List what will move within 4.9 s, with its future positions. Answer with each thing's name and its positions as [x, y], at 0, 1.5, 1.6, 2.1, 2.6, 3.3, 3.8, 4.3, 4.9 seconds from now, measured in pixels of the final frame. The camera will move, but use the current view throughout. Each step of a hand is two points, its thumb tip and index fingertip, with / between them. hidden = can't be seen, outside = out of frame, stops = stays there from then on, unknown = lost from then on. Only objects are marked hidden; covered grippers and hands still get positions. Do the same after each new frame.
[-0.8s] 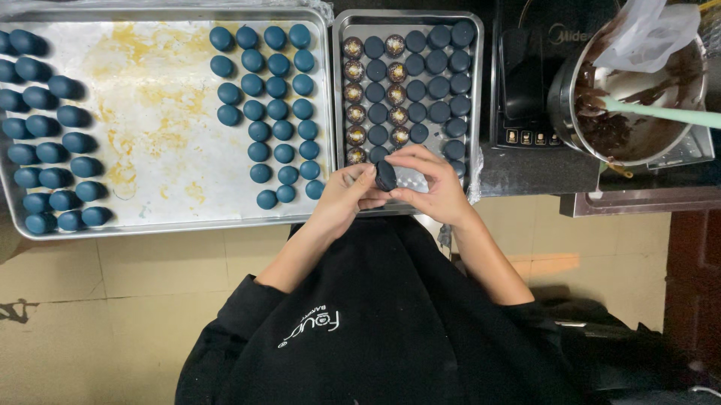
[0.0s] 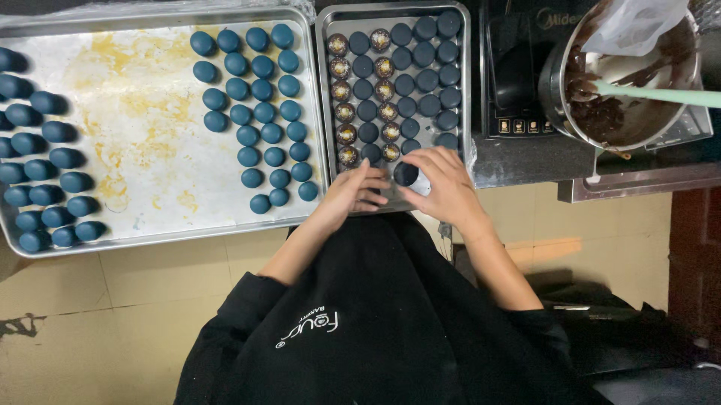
dark blue assembled macaron: [406, 173] [429, 134] stops
dark blue macaron shell: hidden [370, 193] [370, 193] [370, 193] [371, 195] [375, 196] [353, 198] stops
left hand: [363, 162]/[384, 175] [336, 172]/[352, 173] [336, 171]/[352, 173] [322, 176]/[328, 181] [315, 182]/[318, 179] [311, 185]/[315, 181] [307, 188]/[312, 184] stops
right hand: [406, 190]/[407, 161] [426, 146]/[431, 125] [427, 147]/[431, 127] [386, 188]/[390, 172] [366, 205]/[380, 191] [370, 206]/[378, 185] [348, 207]/[360, 190] [355, 202]/[364, 194] [356, 201]/[361, 188]

